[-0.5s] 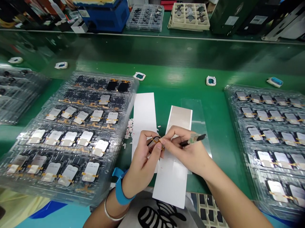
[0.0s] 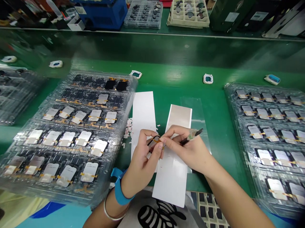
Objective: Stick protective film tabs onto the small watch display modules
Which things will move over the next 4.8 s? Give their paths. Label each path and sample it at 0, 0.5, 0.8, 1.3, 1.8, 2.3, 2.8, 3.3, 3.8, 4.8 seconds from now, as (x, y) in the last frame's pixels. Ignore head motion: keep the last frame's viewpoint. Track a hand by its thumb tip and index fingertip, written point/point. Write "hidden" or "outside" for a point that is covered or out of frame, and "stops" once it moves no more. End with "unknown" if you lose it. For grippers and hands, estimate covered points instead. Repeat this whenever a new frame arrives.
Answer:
black tweezers with taped handle: (188, 139) (205, 114) (203, 141) (200, 140) (233, 153) (220, 149) (219, 147) (218, 148) (214, 150) (218, 180)
watch display module with orange flex cable: (155, 143) (158, 143) (175, 164) (179, 162) (163, 145) (165, 145) (164, 145) (165, 145) (166, 145) (168, 146)
white backing sheet with grey film tabs: (174, 155) (174, 155) (175, 151) (177, 147) stops
small grey film tab: hidden hidden hidden (169, 136) (179, 143) (172, 140) (171, 139) (171, 139) (168, 146) (173, 149)
left hand: (161, 141)/(158, 140) (161, 142)/(160, 143) (177, 167)/(182, 157) (179, 163)/(185, 153) (164, 139)/(167, 138) (168, 141)/(166, 138) (170, 143)/(166, 140) (170, 143)/(166, 138) (161, 140)/(164, 140) (171, 144)/(172, 143)
right hand: (160, 138)/(162, 144) (188, 120)/(179, 129) (186, 139)/(183, 142) (182, 137)/(183, 140) (212, 143)/(220, 147) (201, 142)/(209, 143) (200, 140)/(208, 142) (199, 141)/(206, 142) (193, 143)/(202, 145) (186, 152)/(184, 151)

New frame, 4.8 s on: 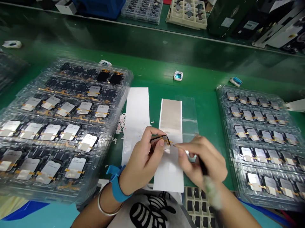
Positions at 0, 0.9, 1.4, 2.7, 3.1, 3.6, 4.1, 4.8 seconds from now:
black tweezers with taped handle: (206, 174) (198, 147) (198, 148) (214, 148) (207, 150) (205, 150) (204, 150) (200, 133)
watch display module with orange flex cable: (161, 142) (163, 144) (163, 143) (162, 142) (162, 142) (162, 142) (161, 142) (152, 142)
small grey film tab: (166, 145) hidden hidden (170, 138) (164, 144) (165, 144) (163, 144) (150, 142)
left hand: (164, 139)/(165, 139) (168, 145)/(170, 141) (168, 143)/(171, 140) (163, 138)/(161, 137) (159, 137)/(163, 138) (159, 137)/(163, 139) (159, 136)/(162, 139) (156, 136)/(150, 140)
right hand: (178, 148)/(176, 147) (170, 143)/(171, 149) (169, 142)/(173, 148) (192, 143)/(203, 144) (186, 144)/(198, 146) (184, 144)/(195, 146) (183, 144)/(194, 145) (188, 134)/(180, 133)

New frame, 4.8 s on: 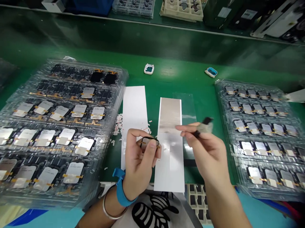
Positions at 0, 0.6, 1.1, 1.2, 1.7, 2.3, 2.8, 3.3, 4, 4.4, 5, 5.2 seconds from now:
black tweezers with taped handle: (199, 131) (224, 132) (245, 168) (242, 167) (227, 162) (221, 158) (226, 154) (242, 168) (230, 171) (228, 170) (225, 171) (223, 173)
watch display module with orange flex cable: (150, 143) (161, 146) hidden hidden hidden hidden hidden (169, 147) (167, 143) stops
white backing sheet with grey film tabs: (170, 143) (170, 143) (170, 143) (170, 143) (162, 138) (160, 142) stops
left hand: (154, 137)/(148, 141) (163, 143)/(164, 144) (186, 179)/(193, 179) (186, 177)/(192, 179) (174, 170)/(179, 170) (182, 168)/(183, 175) (180, 162)/(186, 162) (175, 149)/(183, 133) (169, 147)/(175, 125) (169, 147)/(175, 125) (166, 145)/(174, 125) (165, 146)/(174, 126)
right hand: (187, 132)/(179, 132) (210, 127)/(196, 137) (217, 162)/(223, 161) (219, 164)/(224, 163) (200, 158)/(201, 155) (197, 156)/(200, 154) (207, 151)/(213, 153) (202, 155)/(219, 158) (192, 153)/(205, 159) (187, 153)/(202, 156) (185, 154)/(204, 157) (183, 155)/(198, 158)

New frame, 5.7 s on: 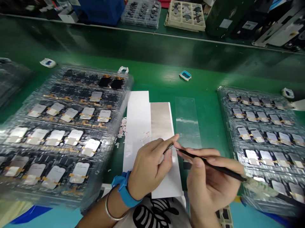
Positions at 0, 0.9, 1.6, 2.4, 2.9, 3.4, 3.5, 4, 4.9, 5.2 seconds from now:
black tweezers with taped handle: (232, 174) (216, 163) (220, 172) (165, 169) (179, 133) (184, 137) (184, 138) (185, 143) (184, 142) (214, 120)
watch display module with orange flex cable: (168, 148) hidden (83, 93) stops
watch display module with orange flex cable: (104, 82) (104, 82) (137, 157) (150, 146) (147, 148) (148, 147) (147, 147) (148, 146) (149, 146) (162, 151)
left hand: (171, 148)/(180, 133) (93, 79)/(91, 79) (141, 157)/(144, 151) (156, 144)/(159, 145) (150, 143)/(148, 144) (152, 145)/(152, 146) (150, 146)/(152, 145) (150, 144)/(151, 144) (153, 144)/(151, 142) (164, 152)/(167, 149)
right hand: (194, 158)/(211, 162) (188, 154)/(199, 159) (193, 160)/(185, 158) (165, 143)/(159, 141) (151, 135)/(154, 141) (153, 143)/(157, 149) (153, 143)/(156, 147) (154, 142)/(155, 145) (155, 141)/(157, 146) (200, 119)/(187, 128)

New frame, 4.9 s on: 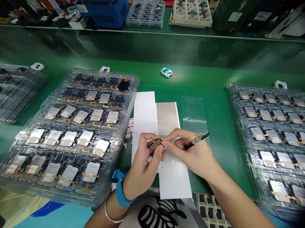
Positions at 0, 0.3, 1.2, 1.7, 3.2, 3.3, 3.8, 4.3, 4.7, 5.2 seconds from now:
black tweezers with taped handle: (193, 143) (226, 120) (210, 131) (237, 131) (228, 162) (230, 164) (258, 159) (234, 161) (231, 157) (269, 175)
watch display module with orange flex cable: (157, 147) (170, 152) (182, 155) (180, 152) (170, 146) (170, 146) (175, 150) (189, 161) (187, 160) (181, 161)
small grey film tab: hidden hidden hidden (194, 134) (173, 146) (174, 147) hidden hidden hidden hidden
left hand: (160, 145)/(158, 143) (172, 153)/(175, 150) (178, 155)/(183, 156) (180, 154)/(183, 155) (169, 142)/(171, 143) (169, 141)/(170, 144) (181, 148)/(176, 150) (192, 176)/(193, 176) (189, 173)/(189, 175) (189, 162)/(192, 161)
right hand: (162, 142)/(164, 147) (210, 119)/(195, 128) (191, 130)/(191, 132) (215, 130)/(219, 129) (198, 151)/(209, 153) (199, 151)/(209, 154) (223, 149)/(234, 150) (207, 159)/(206, 157) (207, 156)/(209, 155) (231, 162)/(244, 166)

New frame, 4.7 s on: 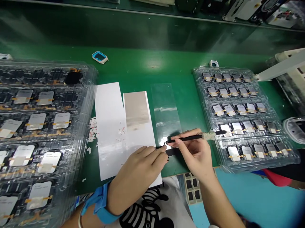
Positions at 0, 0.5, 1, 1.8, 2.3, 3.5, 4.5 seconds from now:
black tweezers with taped handle: (195, 137) (219, 146) (202, 162) (194, 165) (193, 163) (191, 156) (188, 161)
watch display module with orange flex cable: (161, 148) (152, 152) (144, 147) (142, 141) stops
left hand: (162, 160)/(164, 162) (159, 150)/(163, 149) (149, 144)/(158, 135) (143, 147)/(148, 121) stops
right hand: (176, 141)/(178, 139) (192, 142)/(201, 143) (168, 150)/(179, 153) (160, 150)/(171, 154) (160, 149)/(171, 153) (161, 146)/(171, 148) (157, 149)/(165, 153)

